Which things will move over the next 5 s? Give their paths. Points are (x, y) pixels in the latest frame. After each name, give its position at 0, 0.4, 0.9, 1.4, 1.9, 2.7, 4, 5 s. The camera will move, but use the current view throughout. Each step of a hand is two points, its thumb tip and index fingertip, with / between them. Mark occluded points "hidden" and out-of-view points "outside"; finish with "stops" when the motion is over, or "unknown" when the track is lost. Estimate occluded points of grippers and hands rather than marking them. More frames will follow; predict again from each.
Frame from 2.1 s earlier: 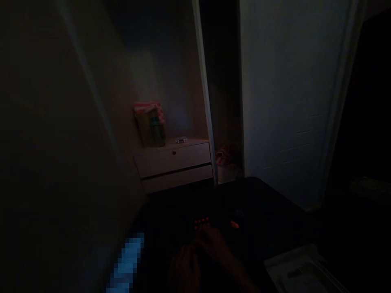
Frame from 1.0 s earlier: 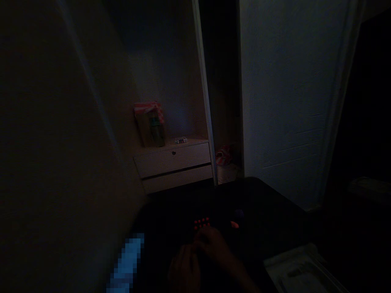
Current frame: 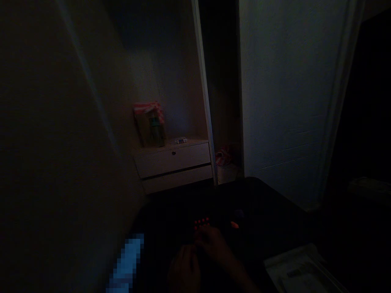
right hand: (198, 240)/(194, 238) (200, 234)/(193, 234) (198, 236)/(194, 231) (198, 236)/(194, 232) (199, 234)/(193, 232) (198, 232)/(194, 230) (198, 235)/(195, 230) (198, 235)/(196, 235)

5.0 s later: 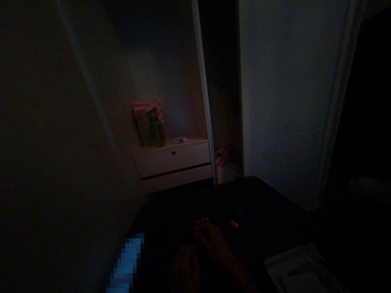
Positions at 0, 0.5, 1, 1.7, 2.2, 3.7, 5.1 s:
right hand: (198, 234)/(196, 234) (198, 234)/(195, 235) (196, 231)/(197, 239) (196, 231)/(196, 237) (197, 238)/(197, 238) (195, 229)/(200, 246) (198, 231)/(197, 239)

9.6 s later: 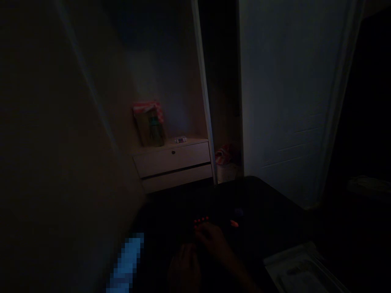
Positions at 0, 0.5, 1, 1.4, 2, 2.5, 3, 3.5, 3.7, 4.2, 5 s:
right hand: (198, 233)/(195, 232) (195, 236)/(197, 238) (199, 237)/(195, 232) (200, 239)/(196, 235) (199, 237)/(195, 234) (196, 235)/(196, 237) (198, 237)/(196, 234) (201, 227)/(194, 228) (198, 232)/(194, 230) (198, 236)/(195, 235) (204, 222)/(201, 222)

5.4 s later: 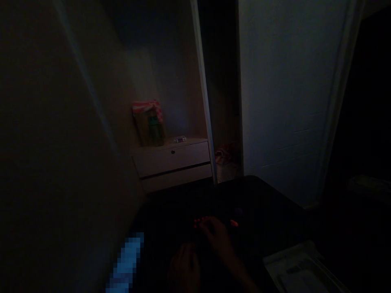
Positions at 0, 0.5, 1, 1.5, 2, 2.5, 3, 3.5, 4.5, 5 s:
red clay lump: hidden hidden hidden hidden (189, 253) (187, 251) (189, 250) (190, 248) (190, 243) (191, 242)
left hand: (189, 251)/(196, 248) (189, 251)/(195, 249) (189, 251)/(195, 248) (189, 251)/(195, 248) (188, 248)/(191, 241) (188, 254)/(185, 237) (189, 254)/(185, 237) (189, 250)/(188, 239) stops
right hand: (202, 223)/(200, 225) (201, 232)/(196, 230) (199, 231)/(195, 228) (199, 233)/(195, 230) (198, 233)/(195, 232) (191, 253)/(189, 247) (191, 249)/(189, 248) (193, 242)/(193, 245) (194, 237)/(190, 239) (195, 237)/(193, 239)

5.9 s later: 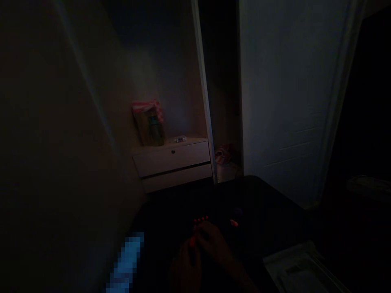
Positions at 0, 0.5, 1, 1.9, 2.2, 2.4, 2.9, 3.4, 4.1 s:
right hand: (197, 234)/(192, 233) (196, 235)/(191, 232) (195, 237)/(190, 236) (195, 235)/(191, 234) (197, 234)/(191, 233) (198, 227)/(194, 226) (201, 224)/(194, 219) (198, 228)/(194, 220) (196, 230)/(194, 230)

